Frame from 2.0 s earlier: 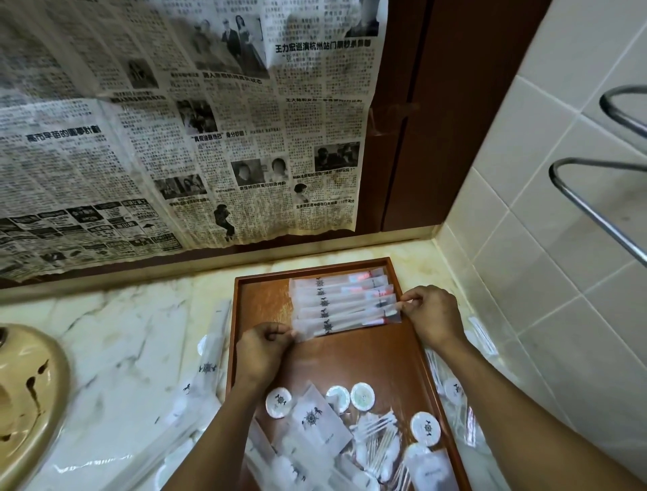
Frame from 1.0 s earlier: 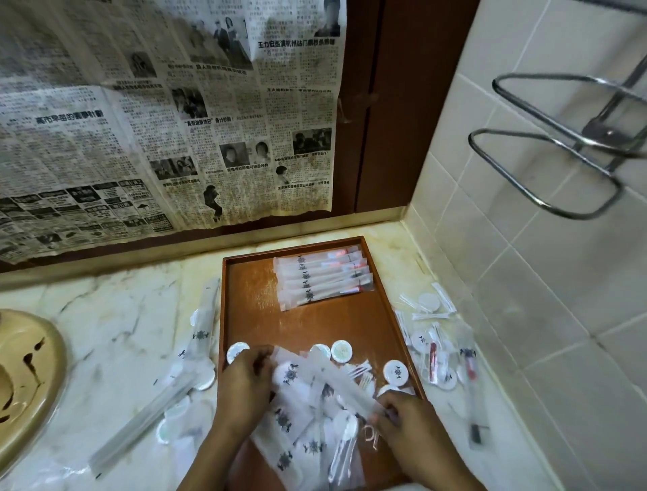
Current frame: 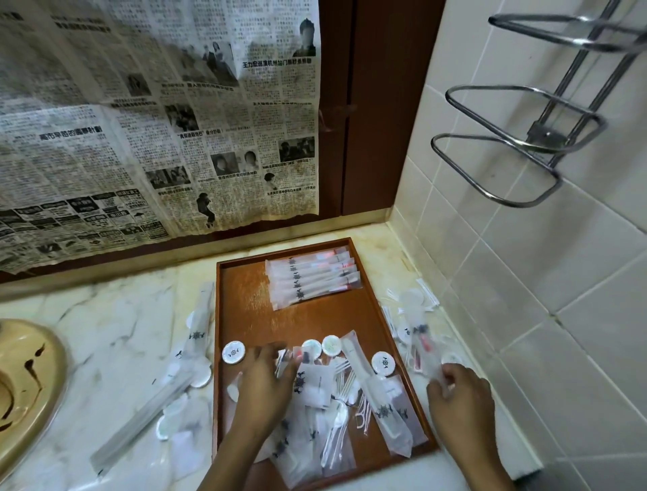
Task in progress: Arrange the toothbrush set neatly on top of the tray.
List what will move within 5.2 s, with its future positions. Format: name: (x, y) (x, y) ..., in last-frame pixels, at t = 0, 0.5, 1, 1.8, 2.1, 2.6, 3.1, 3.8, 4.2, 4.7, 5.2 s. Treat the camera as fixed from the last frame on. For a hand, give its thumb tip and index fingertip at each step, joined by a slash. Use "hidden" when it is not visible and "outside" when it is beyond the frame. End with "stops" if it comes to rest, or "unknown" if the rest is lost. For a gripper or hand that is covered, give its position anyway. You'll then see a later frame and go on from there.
wrapped toothbrush set: (423, 342) (347, 340) (346, 325) (359, 298) (341, 295) (325, 296) (324, 316) (316, 304) stops
left hand: (300, 355)/(288, 345) (314, 311)/(303, 297) (321, 282)/(325, 284) (305, 269)/(310, 263) (348, 265)/(357, 260) (290, 253)/(297, 246) (275, 307)/(280, 310) (269, 303)/(271, 307) (271, 302)/(270, 303) (276, 317)/(273, 315) (277, 312)/(271, 312)
right hand: (437, 394)/(439, 385) (378, 370)/(374, 366) (355, 340)/(357, 348) (383, 316)/(383, 307) (341, 291)/(337, 281) (361, 326)/(363, 328) (367, 303)/(366, 303) (360, 279)/(358, 280) (361, 279)/(359, 277) (358, 286)/(360, 279) (357, 288)/(364, 286)

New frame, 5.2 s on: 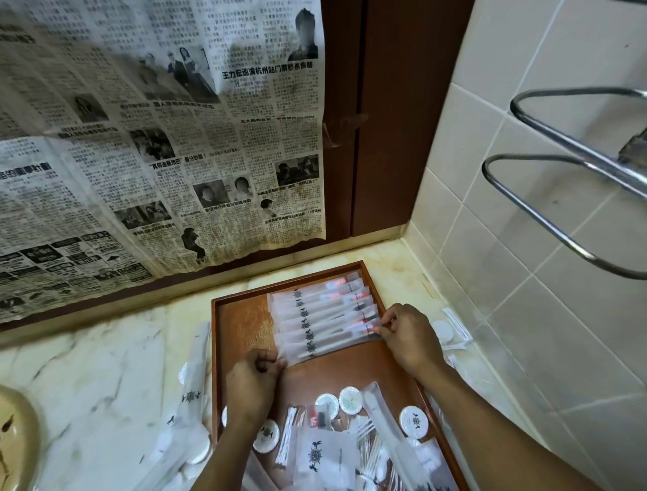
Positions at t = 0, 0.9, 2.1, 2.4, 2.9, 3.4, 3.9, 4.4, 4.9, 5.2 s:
wrapped toothbrush set: (319, 443) (319, 443) (287, 432) (272, 373) (309, 361) (374, 368) (341, 384) (335, 376) (333, 357) (331, 355)
square frosted sachet: (325, 458) (373, 430) hidden hidden (356, 490) stops
left hand: (283, 361)/(276, 362) (277, 447)/(285, 435) (263, 382)/(249, 372) (234, 357)/(224, 349) (271, 377)/(269, 379) (321, 348)/(321, 333) (288, 350)/(287, 353) (292, 385)/(291, 390) (284, 374)/(283, 379) (285, 372)/(273, 370)
right hand: (375, 327)/(384, 324) (390, 444)/(396, 454) (333, 421)/(323, 389) (310, 470)/(297, 432) (368, 383)/(360, 385) (364, 349)/(362, 343) (377, 402)/(385, 412) (385, 357)/(383, 362) (383, 330)/(382, 332) (380, 326)/(378, 324)

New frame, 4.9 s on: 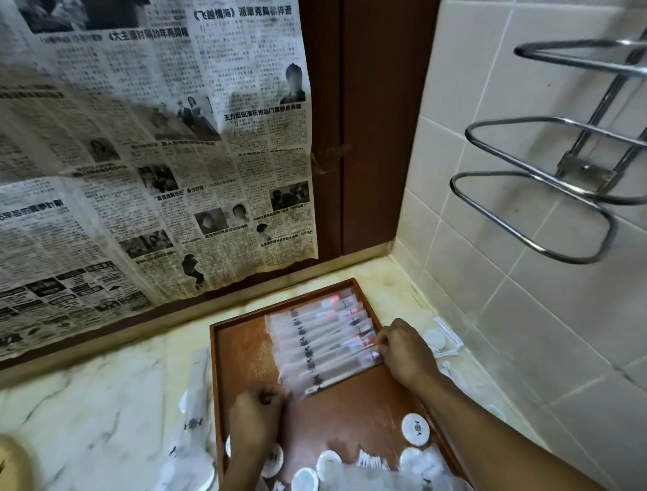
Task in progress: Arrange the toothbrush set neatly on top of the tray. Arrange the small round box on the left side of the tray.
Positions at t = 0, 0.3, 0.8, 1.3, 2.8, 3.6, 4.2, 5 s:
small round white box: (416, 429) (416, 429) (416, 429) (414, 431) hidden hidden hidden (236, 451)
left hand: (286, 392)/(285, 397) (287, 390)/(275, 389) (286, 391)/(274, 387) (287, 440)/(281, 411) (178, 471)/(168, 451) (171, 469)/(148, 444) (188, 450)/(181, 425) (186, 453)/(166, 445)
right hand: (379, 342)/(378, 344) (376, 338)/(374, 336) (380, 340)/(380, 336) (425, 431)/(406, 416) (228, 486)/(224, 456) (197, 455)/(186, 439) (205, 455)/(196, 445) (234, 459)/(243, 457)

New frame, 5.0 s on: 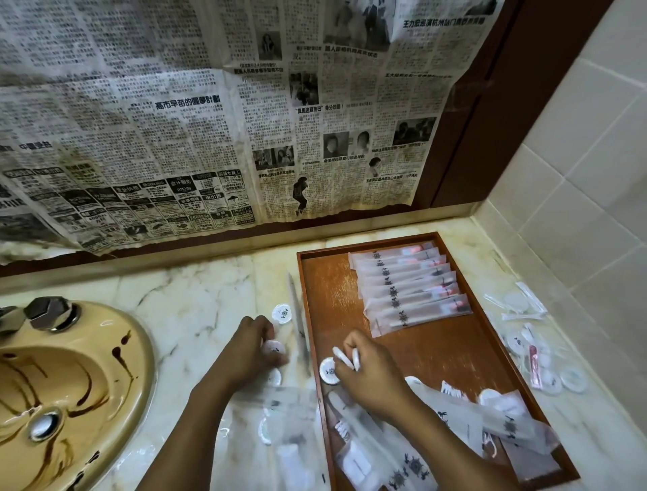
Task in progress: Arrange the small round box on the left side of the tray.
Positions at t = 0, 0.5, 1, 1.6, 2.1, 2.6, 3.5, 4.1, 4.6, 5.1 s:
small round white box: (331, 371) (331, 371) (331, 371) (331, 371) (343, 362) (356, 339) (339, 274) (338, 265) stops
small round white box: (273, 350) (282, 335) (323, 339) (284, 335) (315, 327) (327, 334) (314, 276) (314, 270) stops
small round white box: (343, 357) hidden hidden hidden hidden hidden hidden hidden (343, 311) (346, 304)
plain round white box: (356, 358) (391, 379) (394, 360) (428, 349) stops
left hand: (285, 354)/(269, 344) (285, 332)/(287, 325) (322, 334)/(325, 330) (284, 328)/(285, 327) (317, 321)/(315, 320) (331, 338)/(329, 328) (310, 288)/(317, 273) (316, 302)/(312, 284) (318, 314)/(313, 283) (328, 320)/(320, 307)
right hand: (340, 364)/(353, 362) (366, 378)/(378, 376) (379, 361)/(382, 355) (377, 356)/(368, 331) (340, 366)/(346, 352) (356, 350)/(357, 332) (350, 285)/(348, 282) (349, 298)/(343, 275) (361, 308)/(351, 312) (361, 319)/(358, 326)

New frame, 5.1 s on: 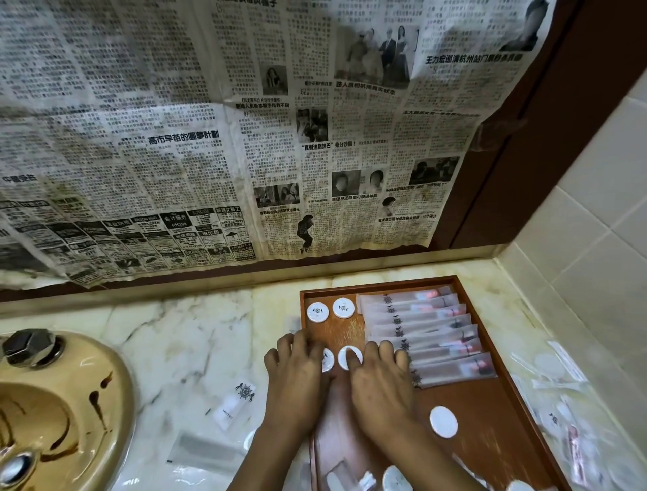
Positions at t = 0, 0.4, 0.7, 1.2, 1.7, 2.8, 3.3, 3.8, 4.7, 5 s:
square frosted sachet: hidden hidden hidden hidden hidden hidden outside outside (404, 466) (408, 467)
small round white box: (325, 359) (321, 343) (321, 336) stops
small round white box: (350, 357) (348, 346) (349, 331) (349, 333) stops
left hand: (329, 375)/(321, 358) (306, 377)/(313, 355) (307, 368)/(314, 348) (309, 355)/(318, 325) (278, 365)/(271, 340) (246, 393)/(220, 388) (290, 416)/(292, 411) outside/(373, 459) (412, 472)/(389, 458) outside
right hand: (366, 380)/(363, 386) (356, 364)/(349, 345) (354, 350)/(352, 327) (359, 360)/(352, 333) (362, 360)/(354, 348) (399, 449)/(380, 404) outside (506, 490)/(504, 443) outside outside

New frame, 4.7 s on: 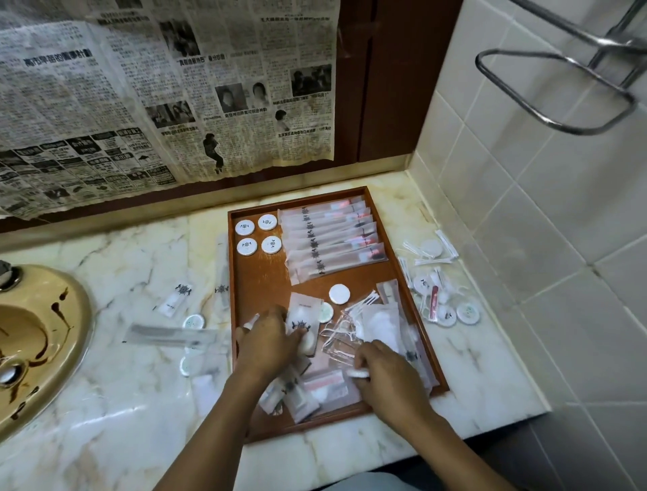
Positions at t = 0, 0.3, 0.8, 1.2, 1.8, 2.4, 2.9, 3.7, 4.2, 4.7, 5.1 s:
small round white box: (358, 374) (384, 324) (376, 326) hidden hidden (361, 328) stops
small round white box: (424, 284) (424, 284) (424, 284) (424, 284) (429, 286) (400, 273) (312, 280) (251, 275) (249, 272) (250, 273) (244, 267)
small round white box: (445, 316) (445, 316) (446, 317) (448, 318) (449, 317) (445, 320) (450, 299) (274, 271) (273, 268) (274, 268) (269, 264)
left hand: (303, 322)/(289, 317) (376, 323)/(368, 339) (366, 324)/(365, 335) (397, 295)/(397, 291) (428, 288)/(420, 276) (393, 272)/(394, 274) (306, 278)/(306, 277) (244, 270)/(241, 270) (245, 266)/(245, 253) (249, 261)/(246, 248) (248, 272)/(247, 262)
right hand: (357, 375)/(358, 370) (386, 337)/(391, 327) (446, 324)/(450, 307) (440, 330)/(451, 308) (445, 322)/(452, 309) (441, 329)/(451, 318) (445, 304)/(467, 289) (282, 260)/(274, 258) (275, 261)/(272, 254) (276, 243)/(275, 244) (281, 267)/(274, 264)

